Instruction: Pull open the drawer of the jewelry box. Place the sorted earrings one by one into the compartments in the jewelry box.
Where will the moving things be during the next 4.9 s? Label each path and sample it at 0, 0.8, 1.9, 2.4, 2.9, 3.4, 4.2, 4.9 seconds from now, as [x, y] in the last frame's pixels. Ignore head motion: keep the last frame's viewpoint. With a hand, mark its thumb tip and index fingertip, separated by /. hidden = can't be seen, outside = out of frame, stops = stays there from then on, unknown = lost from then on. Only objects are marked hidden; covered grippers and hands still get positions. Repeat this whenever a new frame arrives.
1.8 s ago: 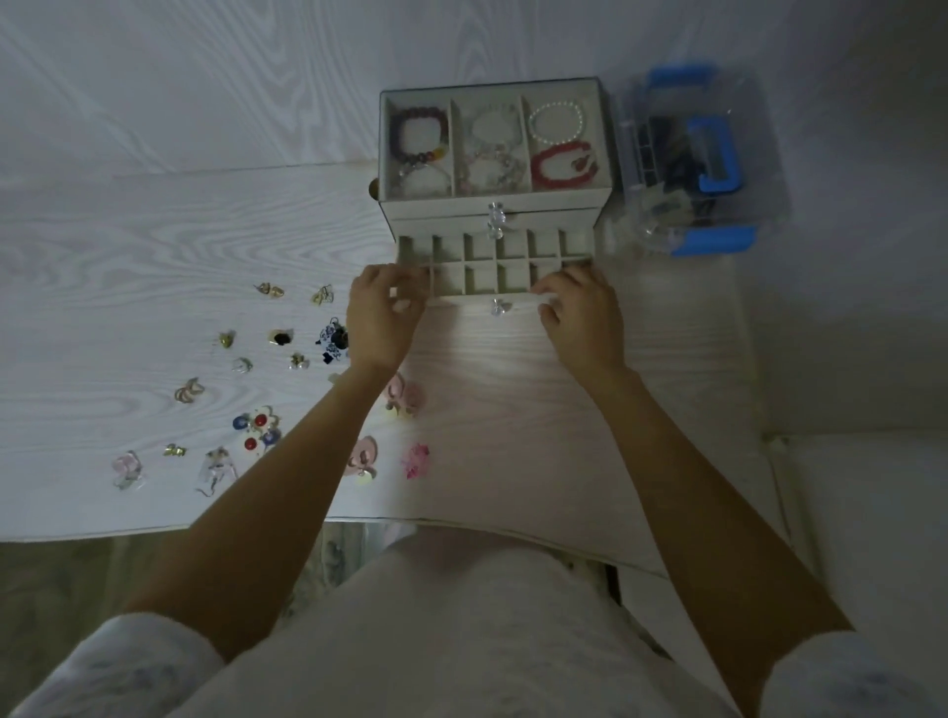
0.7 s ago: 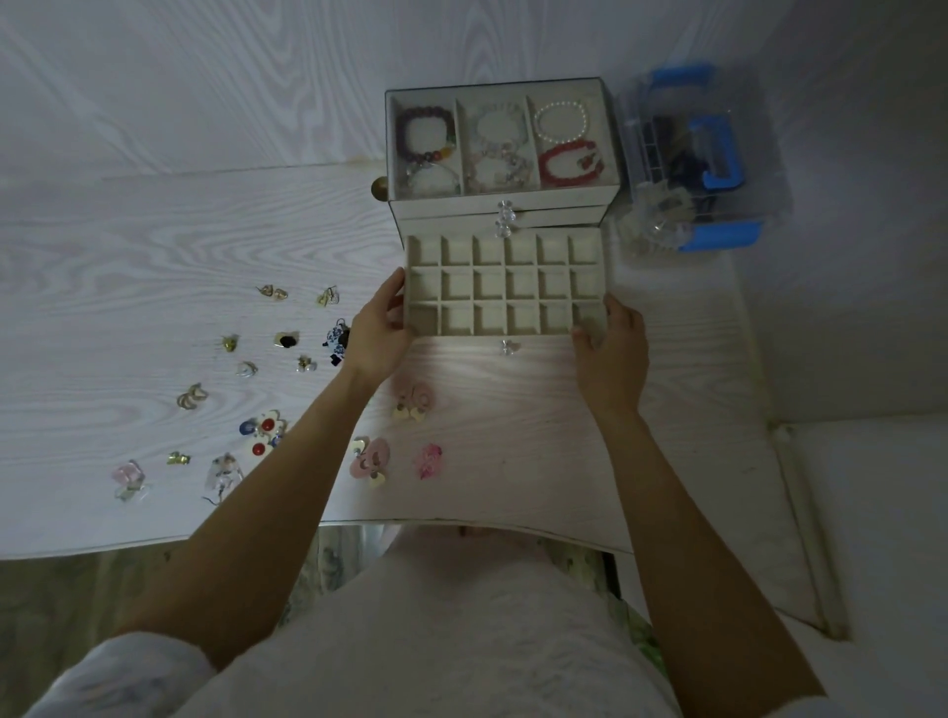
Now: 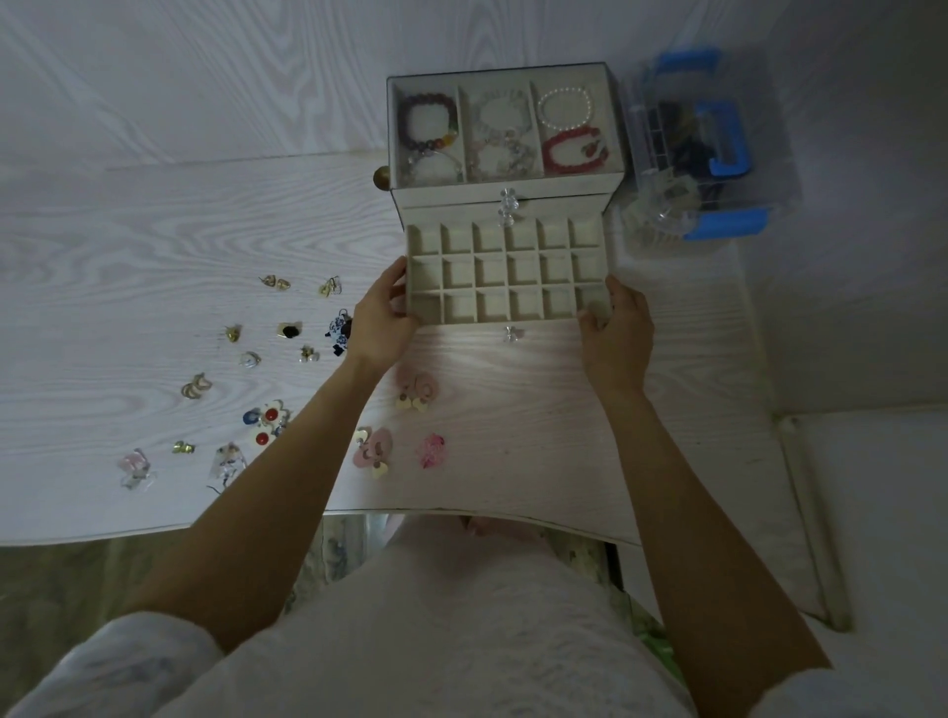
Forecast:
bright pink flower earring: [430, 454] [430, 454] [431, 331] [431, 318] stops
bright pink flower earring: [437, 444] [437, 444] [461, 343] [434, 302] [420, 310] [432, 313] stops
pink hoop earring with cream heart: [407, 391] [407, 391] [407, 391] [407, 391] [407, 391] [407, 391] [406, 386] [447, 307]
pink hoop earring with cream heart: [425, 389] [425, 389] [425, 389] [425, 389] [425, 389] [425, 389] [442, 380] [477, 310]
left hand: [421, 308]/[414, 255] [363, 370]/[368, 341] [424, 340]/[422, 342] [420, 314]/[411, 304] [417, 312]/[409, 305] [398, 321]/[399, 305] [408, 398]/[412, 371] [450, 303]/[444, 302]
right hand: [587, 308]/[611, 276] [491, 415]/[483, 392] [460, 347]/[460, 330] [432, 305]/[427, 293] [425, 300]/[424, 297] [437, 305]/[434, 299] [442, 393]/[439, 372] [466, 315]/[476, 305]

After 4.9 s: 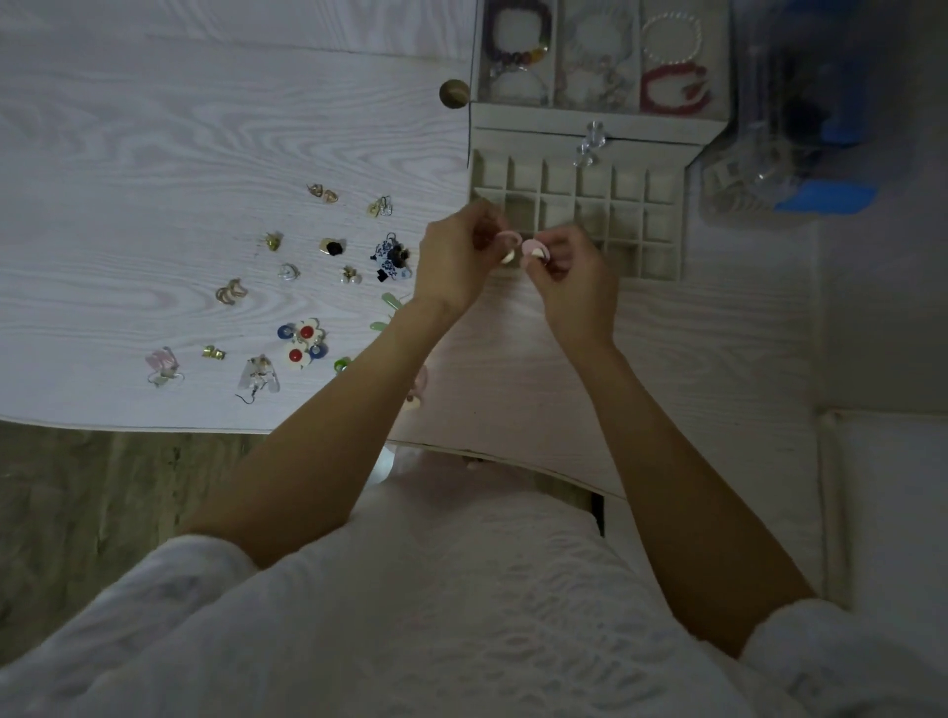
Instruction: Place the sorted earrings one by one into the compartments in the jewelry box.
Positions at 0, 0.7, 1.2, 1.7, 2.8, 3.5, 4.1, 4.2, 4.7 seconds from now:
pink hoop earring with cream heart: [536, 252] [517, 246] stops
pink disc earring with cream charm: hidden hidden [395, 378] [410, 373] [553, 245] [550, 250] stops
pink disc earring with cream charm: [418, 385] [418, 385] [418, 385] [434, 381] [596, 280] [549, 254] stops
left hand: [510, 240]/[503, 238] [489, 258]/[488, 264] [370, 383]/[380, 343] [408, 388]/[407, 369] [551, 250]/[556, 235] [522, 278]/[537, 269] [467, 285]/[484, 271] [409, 304]/[420, 283] [384, 327]/[387, 311]
right hand: [525, 255]/[536, 246] [513, 257]/[520, 248] [418, 411]/[424, 353] [425, 395]/[430, 365] [583, 288]/[599, 270] [559, 250]/[555, 245] [540, 293]/[515, 275] [500, 326]/[476, 316] [406, 332]/[382, 296]

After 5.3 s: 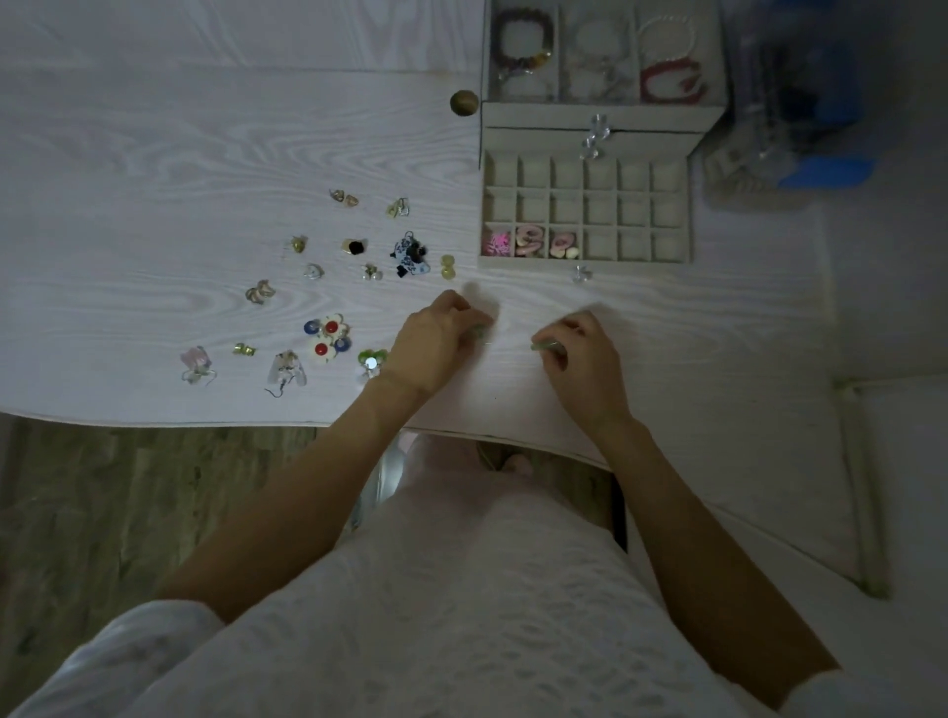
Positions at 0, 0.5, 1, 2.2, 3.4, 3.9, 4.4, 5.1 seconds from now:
pale green leaf earring: [478, 330] [502, 310] [599, 244] stops
pale green leaf earring: [544, 345] [608, 225] [602, 246] stops
shiny green gem earring: [366, 360] [366, 360] [366, 360] [366, 360] [445, 343] [572, 286] [635, 241] [631, 242]
shiny green gem earring: [379, 358] [379, 358] [379, 358] [379, 358] [524, 340] [641, 243] [641, 252] [640, 242]
left hand: [468, 337]/[482, 319] [507, 323]/[509, 306] [600, 248]/[600, 228] [499, 257]/[497, 253] [445, 359]/[445, 342] [568, 296]/[573, 281] [634, 244]/[642, 228] [620, 262]/[626, 260]
right hand: [546, 348]/[535, 342] [604, 226]/[603, 214] [628, 250]/[614, 242] [553, 280]/[541, 268] [526, 349]/[512, 326] [640, 248]/[637, 234] [648, 260]/[646, 252] [649, 263]/[642, 258]

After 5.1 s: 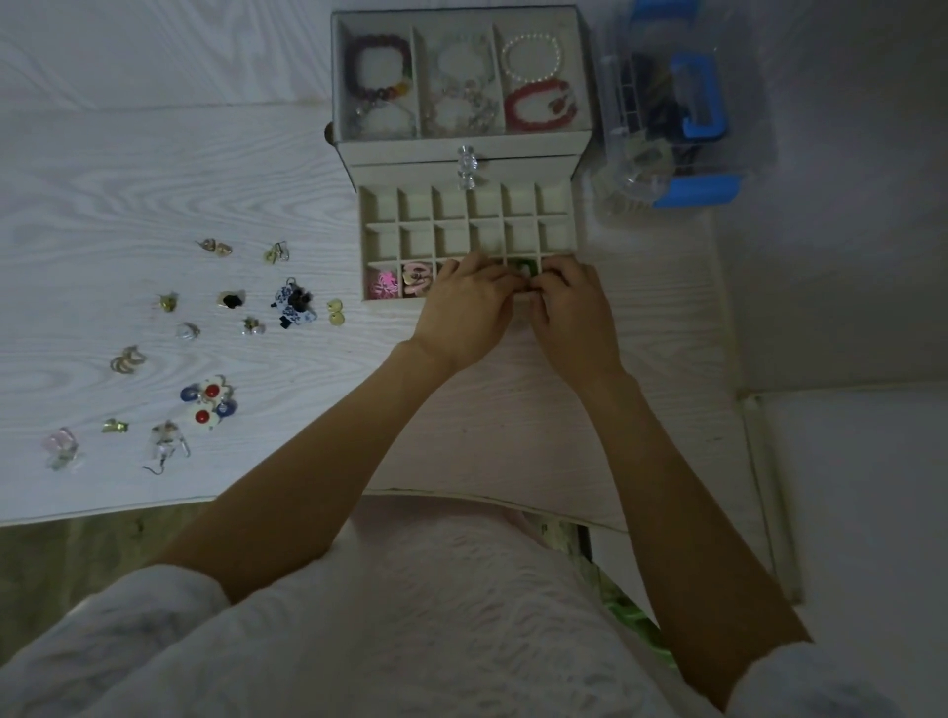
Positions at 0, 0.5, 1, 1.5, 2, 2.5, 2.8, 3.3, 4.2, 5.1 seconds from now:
black and white patterned earring: [287, 298] [287, 298] [291, 293] [298, 295] [306, 307] [302, 304] [315, 240] [371, 232] [373, 241] [376, 245]
black and white patterned earring: [299, 311] [299, 311] [293, 302] [307, 301] [314, 329] [337, 326] [360, 240] [397, 205] [379, 244] [386, 247]
left hand: [506, 296]/[518, 289] [291, 331]/[305, 316] [280, 297]/[287, 261] [293, 306]/[297, 287] [296, 311]/[299, 299] [298, 306]/[303, 299] [320, 238]/[315, 230] [374, 237]/[375, 220] [367, 260]/[358, 218] [357, 249]/[361, 228]
right hand: [540, 292]/[534, 285] [400, 333]/[387, 321] [301, 291]/[294, 263] [323, 345]/[312, 341] [347, 375]/[323, 354] [336, 321]/[331, 323] [352, 239]/[345, 237] [385, 206]/[382, 198] [397, 247]/[382, 236] [401, 248]/[393, 234]

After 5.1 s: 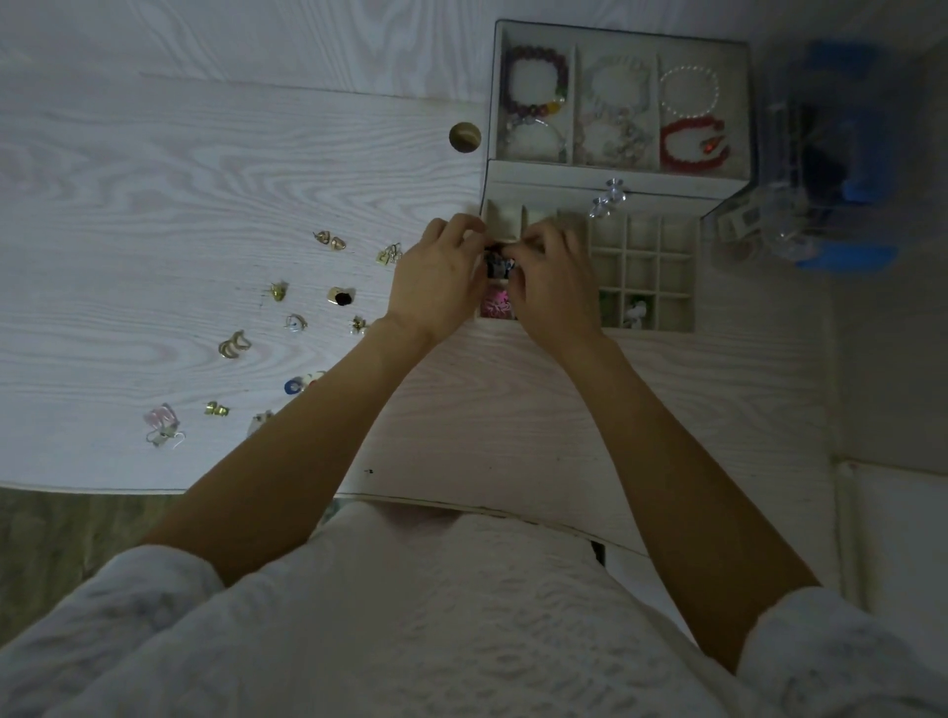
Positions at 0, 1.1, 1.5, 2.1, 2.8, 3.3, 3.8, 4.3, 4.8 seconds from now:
round yellow stud earring: hidden hidden [442, 334] [455, 360] [459, 365] [468, 311] [532, 264] [525, 266] [525, 266]
round yellow stud earring: hidden hidden [456, 340] [475, 365] [516, 346] [539, 271] [549, 263] [539, 277] [539, 277]
left hand: [478, 266]/[483, 244] [353, 365]/[349, 333] [435, 348]/[441, 321] [448, 367]/[448, 364] [454, 369]/[454, 348] [468, 312]/[464, 312] [527, 257]/[530, 240] [352, 354]/[353, 337] [320, 323]/[314, 289]
right hand: [521, 270]/[511, 254] [441, 337]/[430, 300] [455, 361]/[458, 343] [481, 362]/[479, 363] [518, 347]/[517, 340] [541, 276]/[535, 268] [559, 264]/[545, 248] [455, 347]/[440, 341] [347, 318]/[348, 287]

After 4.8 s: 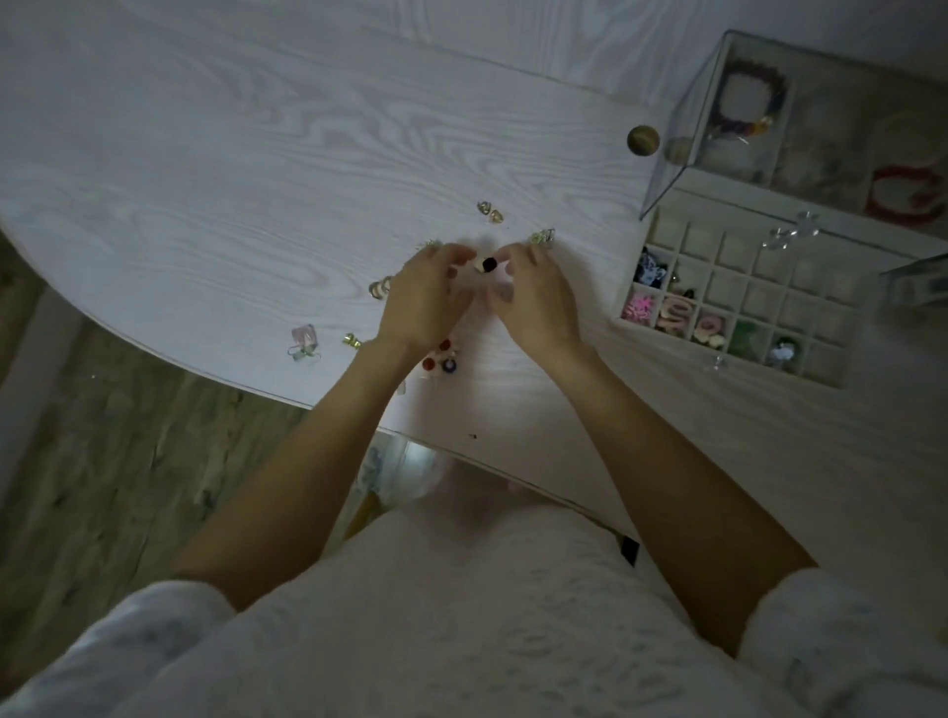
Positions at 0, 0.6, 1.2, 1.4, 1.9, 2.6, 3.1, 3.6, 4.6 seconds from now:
black and gold stud earring: [480, 264] [480, 261] [705, 280] [726, 285] [723, 290] [718, 298] stops
black and gold stud earring: [490, 265] [515, 278] [732, 287] [737, 292] [733, 295] stops
small gold pearl earring: [494, 296] [494, 296] [494, 296] [494, 296] [494, 296] [491, 297] [596, 318] [756, 301] [754, 308]
small gold pearl earring: [503, 302] [503, 302] [503, 302] [503, 302] [502, 302] [501, 301] [609, 316] [785, 298] [765, 313]
left hand: [468, 286]/[469, 253] [474, 263]/[479, 254] [700, 274]/[705, 272] [715, 278]/[726, 268] [638, 265]/[655, 264] [493, 301]/[493, 292] [589, 326]/[599, 315] [760, 295]/[755, 290] [487, 246]/[487, 214]
right hand: [490, 287]/[497, 258] [520, 277]/[523, 280] [729, 296]/[724, 283] [736, 304]/[733, 289] [726, 305]/[715, 297] [505, 299]/[506, 286] [612, 317]/[614, 314] [784, 301]/[785, 290] [559, 266]/[556, 235]

